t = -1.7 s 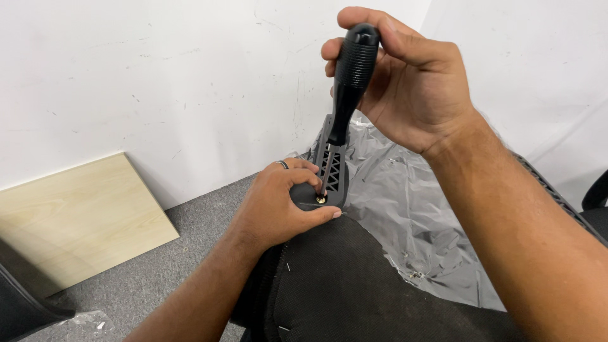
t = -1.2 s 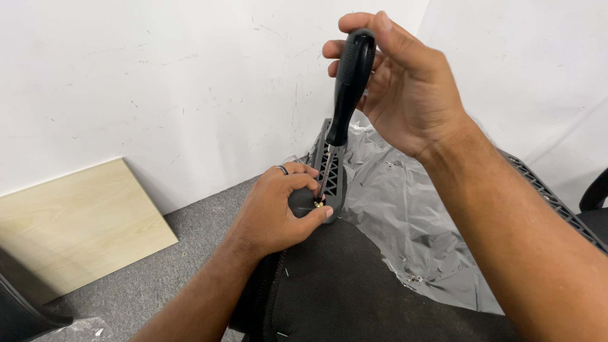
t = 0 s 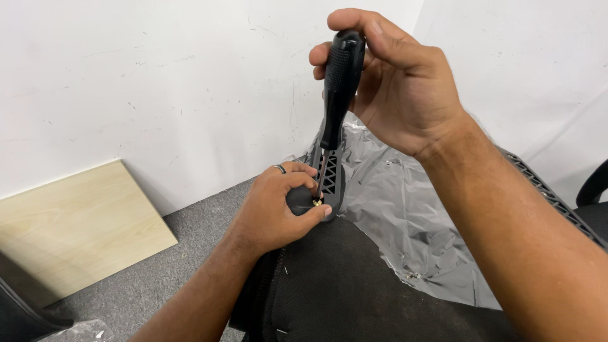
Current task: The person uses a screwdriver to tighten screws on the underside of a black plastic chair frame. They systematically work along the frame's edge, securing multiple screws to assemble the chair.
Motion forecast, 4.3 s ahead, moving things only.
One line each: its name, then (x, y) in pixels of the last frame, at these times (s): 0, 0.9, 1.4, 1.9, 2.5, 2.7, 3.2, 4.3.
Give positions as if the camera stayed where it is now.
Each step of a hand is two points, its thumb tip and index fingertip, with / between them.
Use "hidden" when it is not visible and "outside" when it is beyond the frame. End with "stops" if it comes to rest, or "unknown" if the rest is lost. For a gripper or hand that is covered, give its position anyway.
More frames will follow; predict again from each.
black-handled screwdriver: (336, 107) (337, 107) (339, 107) (334, 108) (338, 109) (338, 110) (338, 106) (357, 89)
right hand: (372, 31)/(340, 28) (367, 33)/(338, 30) (361, 46)/(345, 29) (344, 56)/(330, 31) (330, 61)/(324, 37) (356, 50)/(332, 25) (358, 46)/(340, 28) (367, 36)/(362, 6)

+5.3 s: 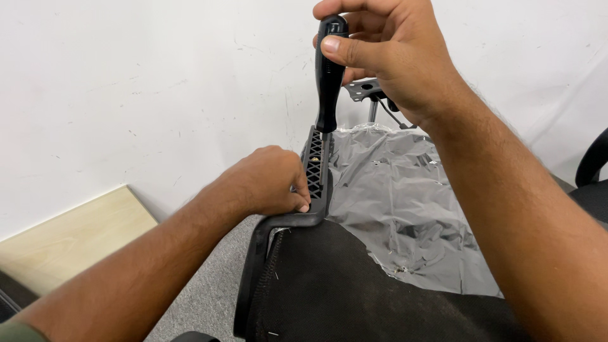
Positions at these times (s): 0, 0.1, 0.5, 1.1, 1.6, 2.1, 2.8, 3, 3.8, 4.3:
black-handled screwdriver: (329, 93) (325, 93) (317, 115) (319, 117) (320, 115) stops
left hand: (303, 210)/(303, 206) (300, 210)/(298, 206) (294, 203)/(288, 202) (295, 208)/(288, 204) (301, 210)/(287, 209) (295, 206)/(290, 207) (297, 206)/(290, 209) (296, 209)/(293, 204) (295, 210)/(295, 209) (298, 211)/(301, 205)
right hand: (326, 45)/(320, 17) (323, 47)/(317, 18) (307, 76)/(311, 48) (303, 78)/(319, 57) (305, 75)/(320, 55) (305, 75)/(319, 55) (306, 74)/(320, 56) (305, 74)/(319, 56) (307, 72)/(321, 56) (310, 71)/(323, 56)

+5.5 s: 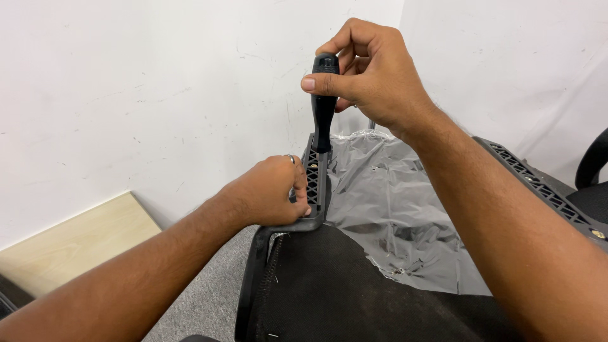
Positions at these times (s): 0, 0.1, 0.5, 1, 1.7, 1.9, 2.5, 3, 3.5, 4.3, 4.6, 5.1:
black-handled screwdriver: (323, 119) (323, 118) (323, 118) (324, 118) (325, 115) (318, 116) (370, 65) (368, 76) (359, 82) (330, 86) (324, 89) (334, 89)
brass screw: (313, 166) (313, 166) (313, 166) (313, 166) (313, 166) (313, 166) (313, 166) (313, 166) (342, 155) (329, 156) stops
left hand: (305, 210)/(293, 209) (307, 209)/(293, 207) (302, 213)/(294, 207) (296, 210)/(292, 210) (309, 158)/(298, 171) (308, 158)/(311, 168) (346, 164)/(343, 165) (358, 191)/(337, 175) (345, 165)/(334, 143) (332, 167)/(329, 150) (329, 170)/(326, 156) (328, 170)/(327, 156)
right hand: (310, 78)/(322, 65) (310, 78)/(322, 65) (310, 78)/(322, 65) (312, 77)/(324, 64) (313, 73)/(326, 57) (316, 89)/(319, 54) (371, 34)/(380, 13) (367, 46)/(378, 10) (360, 54)/(369, 26) (318, 48)/(327, 28) (321, 50)/(314, 28) (321, 35)/(322, 31)

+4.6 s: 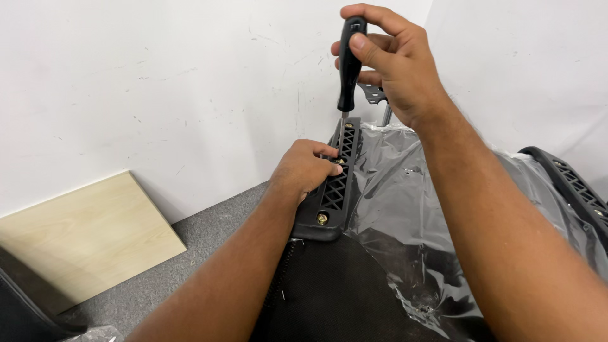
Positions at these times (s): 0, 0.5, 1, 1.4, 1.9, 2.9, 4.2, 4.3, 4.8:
black-handled screwdriver: (348, 85) (358, 86) (354, 89) (353, 91) (354, 91) (340, 98) (352, 93) stops
left hand: (341, 172)/(340, 156) (340, 172)/(340, 156) (341, 174)/(336, 159) (363, 185)/(322, 171) (338, 166)/(338, 158) (327, 164)/(339, 158) (328, 166)/(339, 157) (327, 165)/(338, 157) (348, 174)/(340, 154)
right hand: (350, 42)/(345, 15) (351, 25)/(353, 20) (350, 30)/(348, 20) (355, 27)/(355, 28) (363, 31)/(354, 30) (347, 45)/(330, 28) (358, 31)/(348, 29) (359, 33)/(342, 25) (372, 27)/(354, 29)

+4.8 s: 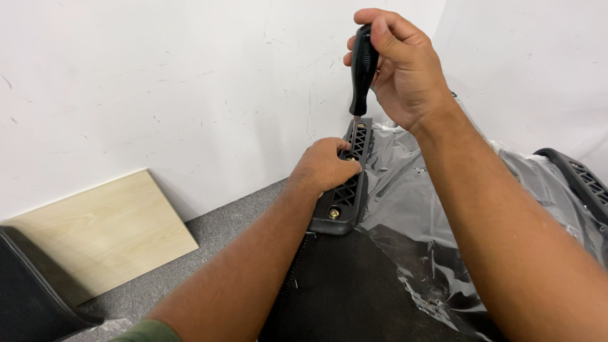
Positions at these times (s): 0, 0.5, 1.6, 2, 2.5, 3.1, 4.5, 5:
black-handled screwdriver: (360, 91) (376, 83) (366, 66) (411, 56) (394, 42) (379, 49) (389, 49) (386, 51)
left hand: (356, 170)/(348, 151) (371, 188)/(342, 154) (370, 200)/(324, 156) (353, 111)/(333, 130) (356, 115)/(350, 126) (353, 116)/(362, 109) (349, 114)/(363, 113) (353, 118)/(364, 113)
right hand: (381, 24)/(363, 27) (397, 17)/(383, 16) (363, 19)/outside (418, 7)/outside (403, 3)/outside (379, 22)/(390, 5) outside/(403, 8) outside/(404, 0)

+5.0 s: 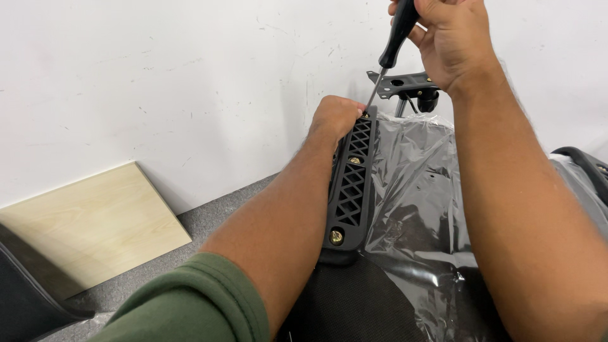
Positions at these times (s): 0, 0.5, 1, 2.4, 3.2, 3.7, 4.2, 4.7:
left hand: (355, 113)/(366, 108) (359, 113)/(368, 109) (359, 113)/(369, 108) (367, 105)/(371, 101) (359, 108)/(370, 110) (357, 111)/(367, 110) (356, 112)/(365, 110) (357, 116)/(365, 112)
right hand: outside outside/(408, 4) outside outside outside outside outside outside

